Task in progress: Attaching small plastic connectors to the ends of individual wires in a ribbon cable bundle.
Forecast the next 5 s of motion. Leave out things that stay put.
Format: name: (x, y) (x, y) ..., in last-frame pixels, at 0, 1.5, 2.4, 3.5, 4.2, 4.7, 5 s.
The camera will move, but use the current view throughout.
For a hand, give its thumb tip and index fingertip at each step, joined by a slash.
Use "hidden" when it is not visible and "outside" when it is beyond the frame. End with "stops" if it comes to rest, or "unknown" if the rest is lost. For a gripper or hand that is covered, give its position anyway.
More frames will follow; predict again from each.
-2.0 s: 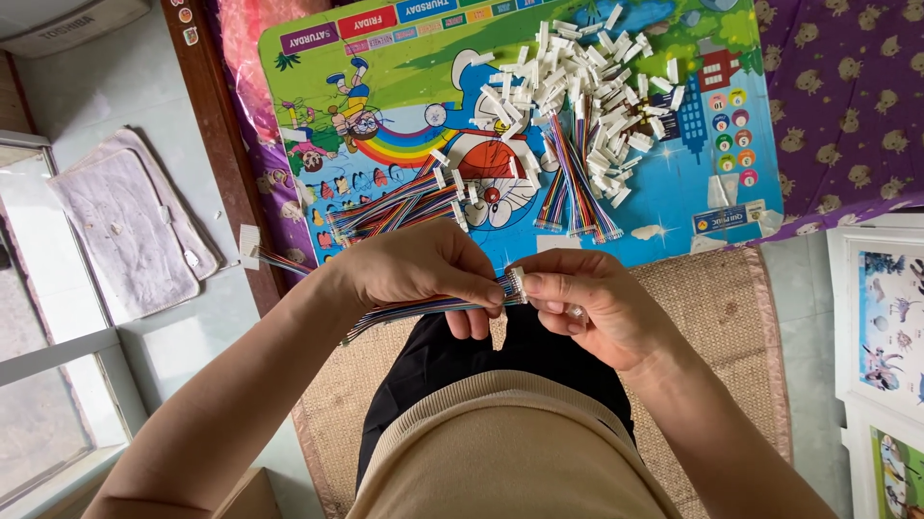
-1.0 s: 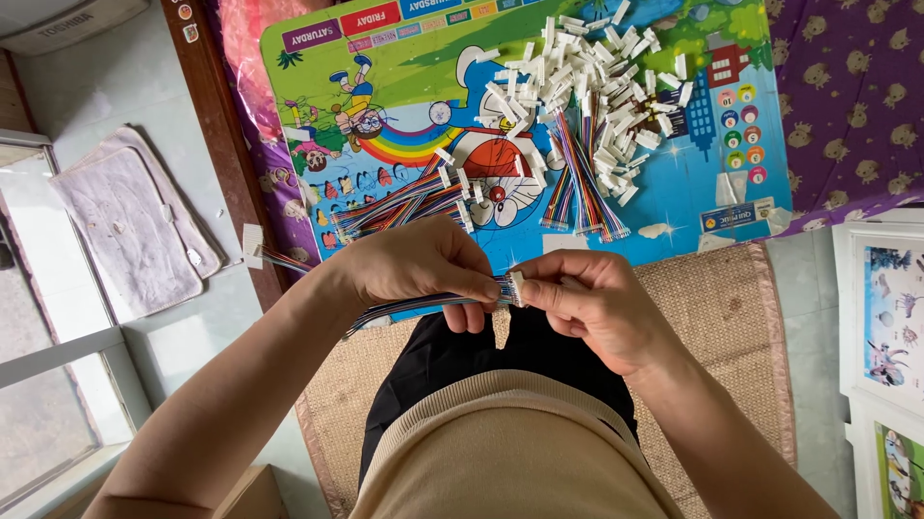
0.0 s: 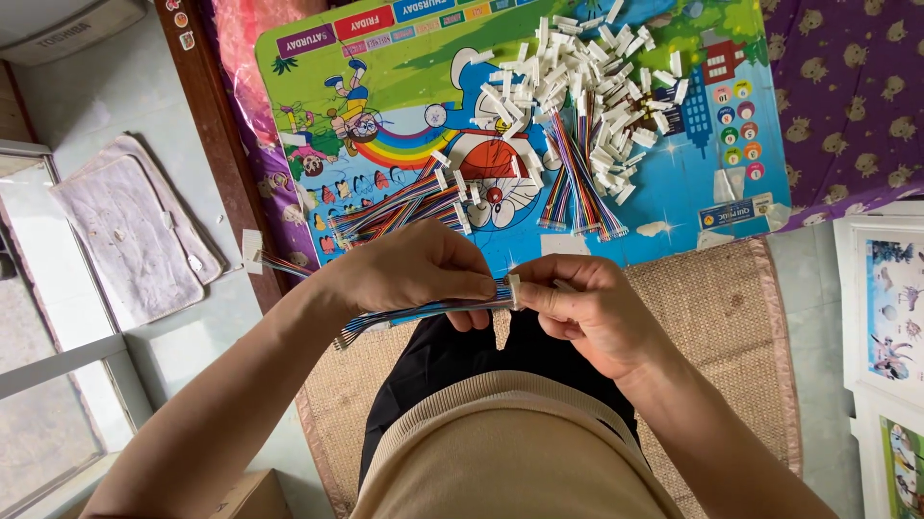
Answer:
multicolored ribbon cable: (426, 308) (422, 315) (475, 301) (439, 280) (415, 233) (413, 253) (413, 253)
multicolored ribbon cable: (583, 177) (583, 177) (583, 177) (583, 177) (580, 177) (566, 223) (593, 197)
white plastic connector: (514, 291) (513, 299) (516, 289) (514, 266) (465, 212) stops
left hand: (495, 290)/(508, 304) (498, 297)/(478, 326) (499, 284)/(506, 317) (494, 274)/(488, 292) (477, 223)/(485, 197) (554, 195)/(569, 208) (580, 218)/(587, 230)
right hand: (516, 292)/(510, 284) (521, 299)/(508, 288) (519, 290)/(512, 279) (512, 270)/(510, 261) (600, 224)/(623, 214) (605, 262)/(591, 271) (598, 259)/(592, 261)

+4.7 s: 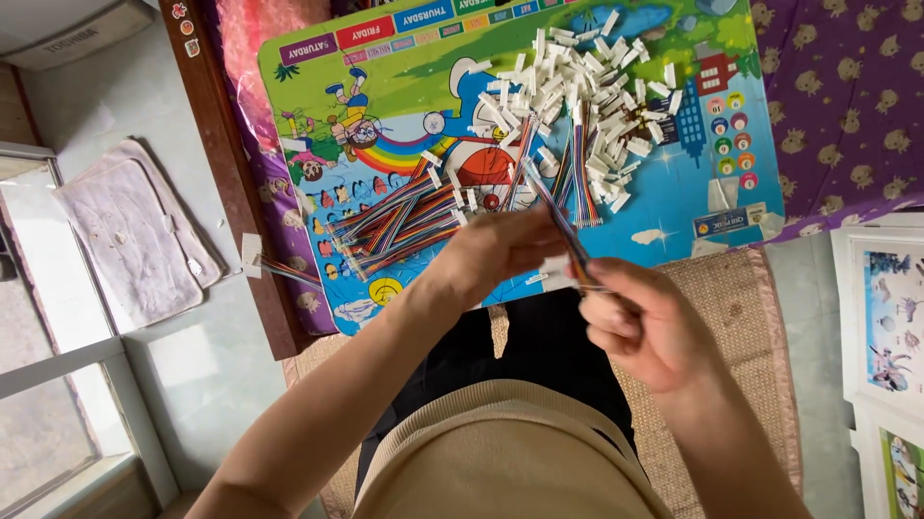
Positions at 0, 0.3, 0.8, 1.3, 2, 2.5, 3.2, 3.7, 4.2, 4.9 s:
multicolored ribbon cable: (560, 228) (587, 203) (541, 200) (519, 233) (501, 308) (499, 314) (490, 311) (490, 308) (470, 306) (459, 320)
white plastic connector: hidden hidden hidden hidden hidden hidden hidden hidden (549, 252) (535, 274)
left hand: (549, 201)/(565, 214) (574, 223)/(582, 236) (583, 260)/(580, 269) (537, 209)/(544, 217) (563, 265)/(557, 286) (567, 272)/(553, 297) (546, 266)/(539, 280) (544, 259)/(543, 280) (530, 261)/(531, 266) (526, 297)/(528, 297)
right hand: (599, 267)/(585, 276) (592, 264)/(587, 267) (561, 292)/(562, 297) (558, 311)/(561, 324) (563, 221)/(556, 254) (556, 229)/(552, 262) (567, 225)/(560, 284) (568, 228)/(553, 282) (570, 219)/(530, 227) (534, 284)/(520, 261)

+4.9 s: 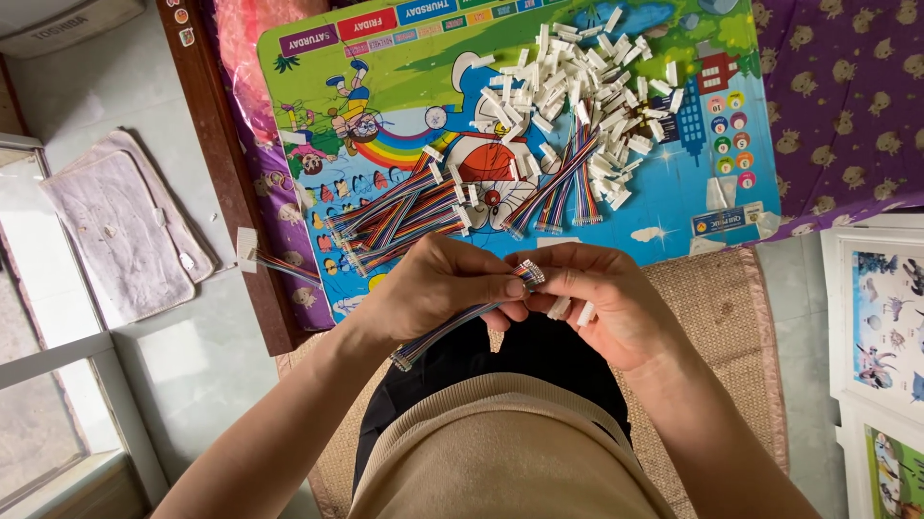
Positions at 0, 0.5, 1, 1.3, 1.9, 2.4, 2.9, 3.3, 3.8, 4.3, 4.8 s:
multicolored ribbon cable: (459, 316) (448, 318) (444, 312) (446, 310) (442, 312) (439, 311) (434, 313) (438, 313) (435, 315) (437, 308) (463, 279)
white plastic connector: (534, 271) (534, 280) (535, 285) (550, 274) (535, 284) (533, 291) (530, 293) (531, 286) (523, 297) (518, 293) (529, 274)
left hand: (525, 294)/(527, 295) (525, 313)/(518, 312) (523, 317)/(517, 316) (526, 315)/(516, 313) (525, 316)/(516, 317) (523, 312)/(517, 314) (516, 317)/(516, 316) (522, 311)/(519, 311) (515, 315)/(513, 316) (510, 303)/(507, 326) (506, 296)/(505, 266)
right hand: (533, 281)/(520, 258) (546, 283)/(528, 268) (554, 285)/(532, 268) (558, 276)/(537, 262) (550, 287)/(531, 273) (540, 294)/(526, 277) (532, 294)/(524, 284) (530, 285)/(529, 278) (522, 302)/(521, 294) (510, 290)/(510, 279) (532, 273)/(528, 268)

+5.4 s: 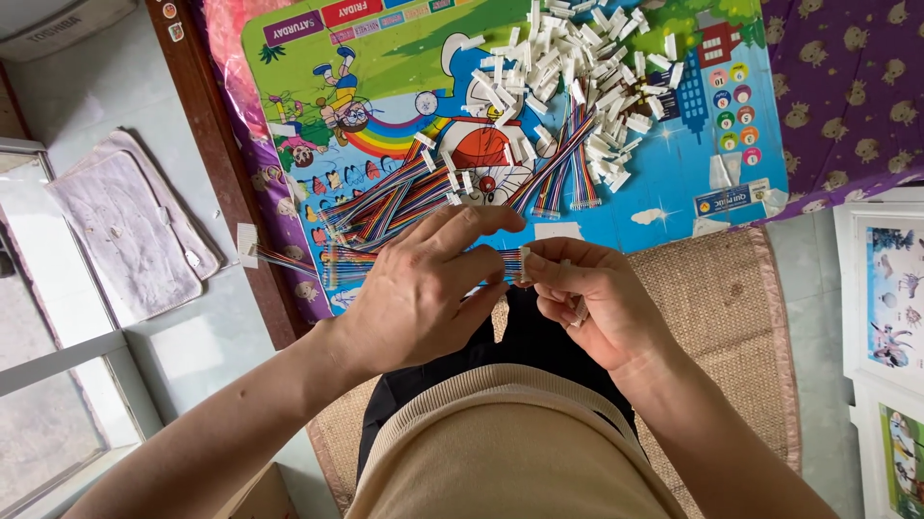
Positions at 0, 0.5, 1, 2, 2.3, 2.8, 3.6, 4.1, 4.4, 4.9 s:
multicolored ribbon cable: (426, 268) (425, 269) (456, 284) (384, 176) stops
multicolored ribbon cable: (549, 169) (549, 169) (549, 169) (537, 158) (525, 178) (515, 161) (488, 155) (495, 168) (476, 203) (482, 299)
left hand: (510, 270)/(505, 273) (514, 279)/(507, 270) (496, 261)/(484, 270) (491, 206)/(489, 209) (516, 217)/(511, 223) (542, 240)/(542, 255) (531, 228)/(531, 243) (530, 214)/(526, 236) (455, 111)/(480, 124) (549, 253)/(544, 275)
right hand: (531, 262)/(526, 260) (525, 268)/(519, 262) (514, 276)/(508, 264) (529, 230)/(527, 227) (523, 237)/(512, 240) (519, 257)/(528, 270) (521, 252)/(529, 269) (521, 265)/(533, 280) (519, 292)/(528, 306) (549, 202)/(547, 248)

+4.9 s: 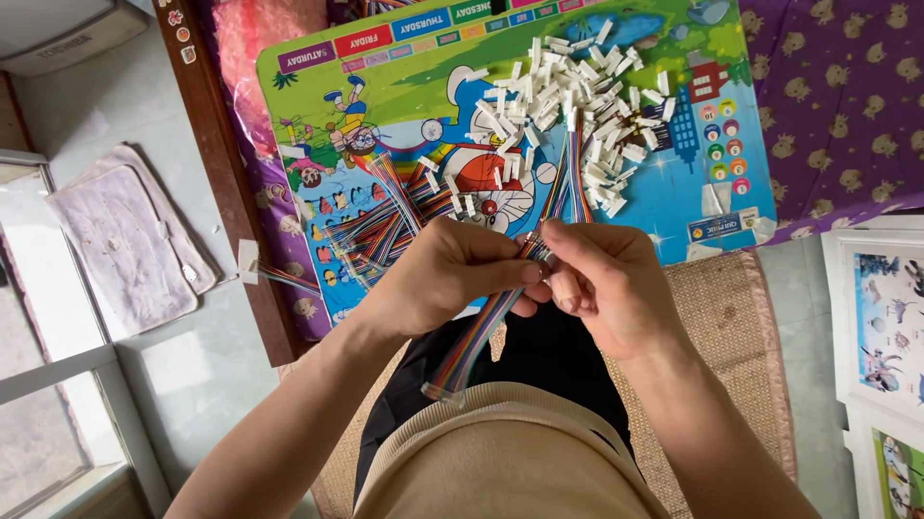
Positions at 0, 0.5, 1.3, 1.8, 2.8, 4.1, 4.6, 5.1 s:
multicolored ribbon cable: (487, 319) (486, 314) (472, 325) (466, 326) (462, 331) (443, 331) (438, 329) (432, 320)
left hand: (551, 275)/(547, 297) (536, 273)/(536, 280) (526, 291)/(526, 298) (529, 287)/(528, 292) (530, 280)/(530, 293) (513, 299)/(518, 299) (514, 324)/(517, 322) (510, 320)/(511, 322)
right hand: (550, 227)/(548, 271) (548, 234)/(543, 272) (531, 238)/(542, 295) (546, 234)/(551, 299) (530, 232)/(538, 297) (532, 285)/(518, 248) (544, 299)/(523, 284) (532, 299)/(518, 284)

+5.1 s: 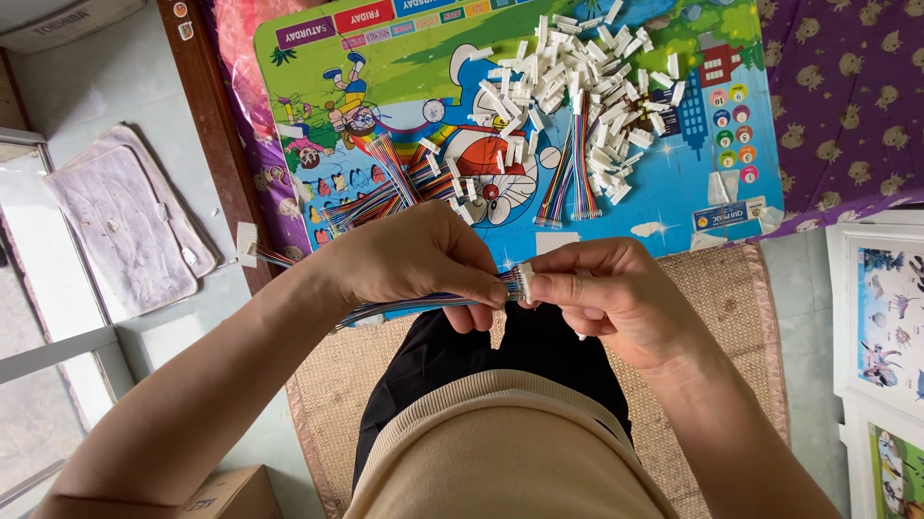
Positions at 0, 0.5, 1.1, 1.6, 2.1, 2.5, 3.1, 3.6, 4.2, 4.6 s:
multicolored ribbon cable: (430, 301) (444, 286) (444, 283) (437, 274) (413, 235) (395, 241) (395, 241) (395, 241) hidden hidden
multicolored ribbon cable: (582, 166) (582, 166) (582, 166) (582, 166) (582, 166) (562, 166) (545, 186) (550, 154) (509, 258) (509, 293)
white plastic connector: (525, 281) (521, 273) (519, 280) (521, 267) (465, 216) hidden hidden hidden hidden hidden
left hand: (510, 307)/(511, 309) (511, 291)/(502, 304) (497, 280)/(501, 309) (498, 272)/(483, 296) (442, 207)/(450, 217) (488, 214)/(490, 200) (551, 211)/(572, 218) (569, 251)/(570, 255) (535, 179)/(552, 190) (557, 249)/(557, 259)
right hand: (532, 286)/(519, 271) (523, 279)/(517, 267) (521, 284)/(519, 269) (520, 271)/(519, 257) (533, 225)/(542, 238) (532, 214)/(554, 220) (559, 221)/(592, 255) (551, 257)/(543, 271) (565, 246)/(542, 264) (572, 192)/(571, 250)

